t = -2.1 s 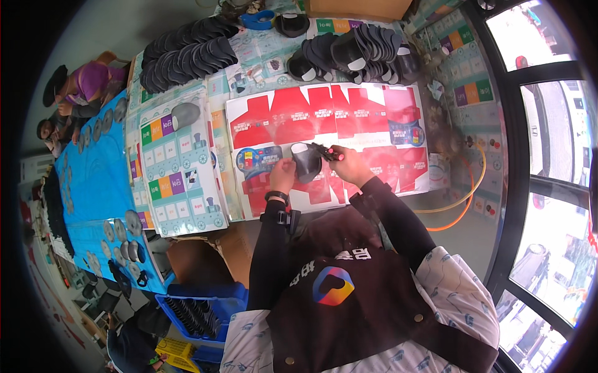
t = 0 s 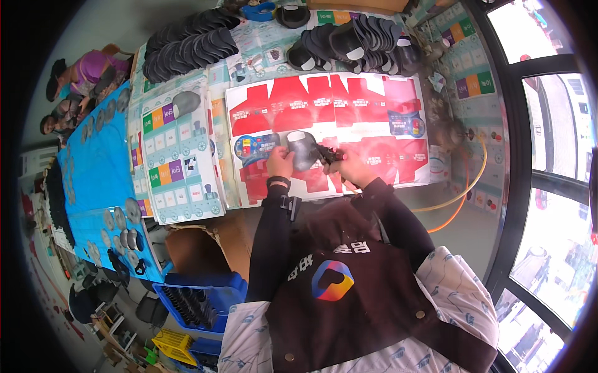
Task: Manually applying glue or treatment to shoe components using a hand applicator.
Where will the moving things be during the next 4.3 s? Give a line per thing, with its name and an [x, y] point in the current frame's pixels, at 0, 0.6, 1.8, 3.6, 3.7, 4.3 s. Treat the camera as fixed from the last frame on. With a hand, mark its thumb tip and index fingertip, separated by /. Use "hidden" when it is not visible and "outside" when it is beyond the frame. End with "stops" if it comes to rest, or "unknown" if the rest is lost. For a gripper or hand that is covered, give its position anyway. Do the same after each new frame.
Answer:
black glue spray gun: [328, 156] [316, 145] [343, 143] [395, 181] [394, 183] [408, 149]
black shoe toe piece with white label: [302, 150] [304, 149] [293, 150] [192, 125] stops
black shoe toe piece with white label: [300, 58] [300, 58] hidden [306, 57] [300, 56] [312, 181]
left hand: [294, 152]/[286, 150] [250, 188]/[249, 187] [282, 154]/[282, 155] [301, 66]/[288, 70] [303, 65]/[290, 71] [312, 168]/[309, 160]
right hand: [331, 168]/[329, 166] [323, 153]/[317, 150] [346, 155]/[344, 144] [395, 198]/[393, 181] [397, 201]/[394, 185] [416, 163]/[407, 154]

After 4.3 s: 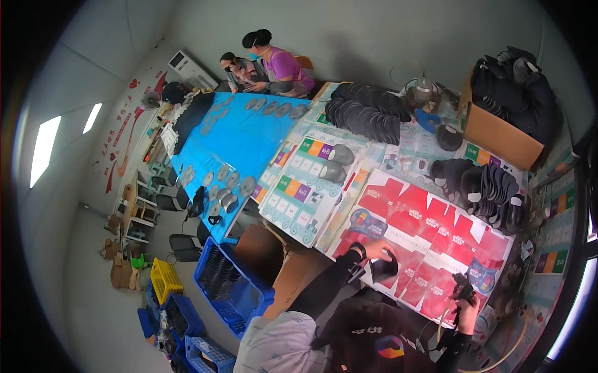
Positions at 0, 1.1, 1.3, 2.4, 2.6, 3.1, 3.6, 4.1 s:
black glue spray gun: [462, 288] [447, 291] [439, 288] [453, 298] [449, 295] [439, 282] [445, 280] [439, 290]
black shoe toe piece with white label: [383, 268] [428, 273] stops
left hand: [390, 261]/[393, 255] [412, 269]/[409, 260] [411, 271]/[408, 261] [401, 265]/[403, 257] [410, 268]/[408, 259] [412, 265]/[409, 260] stops
right hand: [461, 303]/[460, 292] [445, 305]/[446, 296] [440, 298]/[441, 292] [448, 310]/[452, 300] [448, 305]/[448, 298] [442, 287]/[441, 285] [446, 287]/[445, 282] [441, 297]/[441, 292]

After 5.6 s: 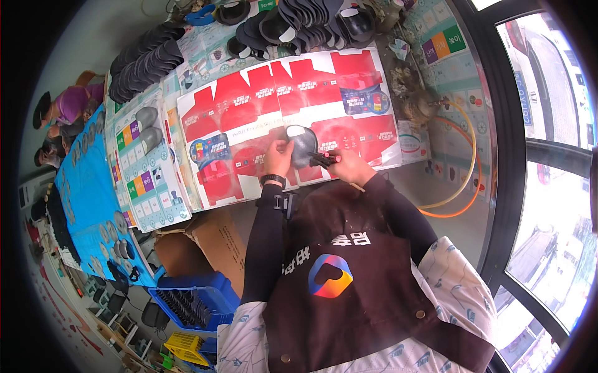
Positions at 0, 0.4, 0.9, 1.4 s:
black glue spray gun: [323, 160] [317, 137] [314, 140] [318, 151]
left hand: [291, 143]/[284, 144] [277, 144]/[272, 146] [245, 156]/[246, 159] [261, 147]/[260, 147]
right hand: [328, 158]/[326, 157] [322, 149]/[319, 141] [322, 150]/[318, 147] [327, 159]/[319, 152]

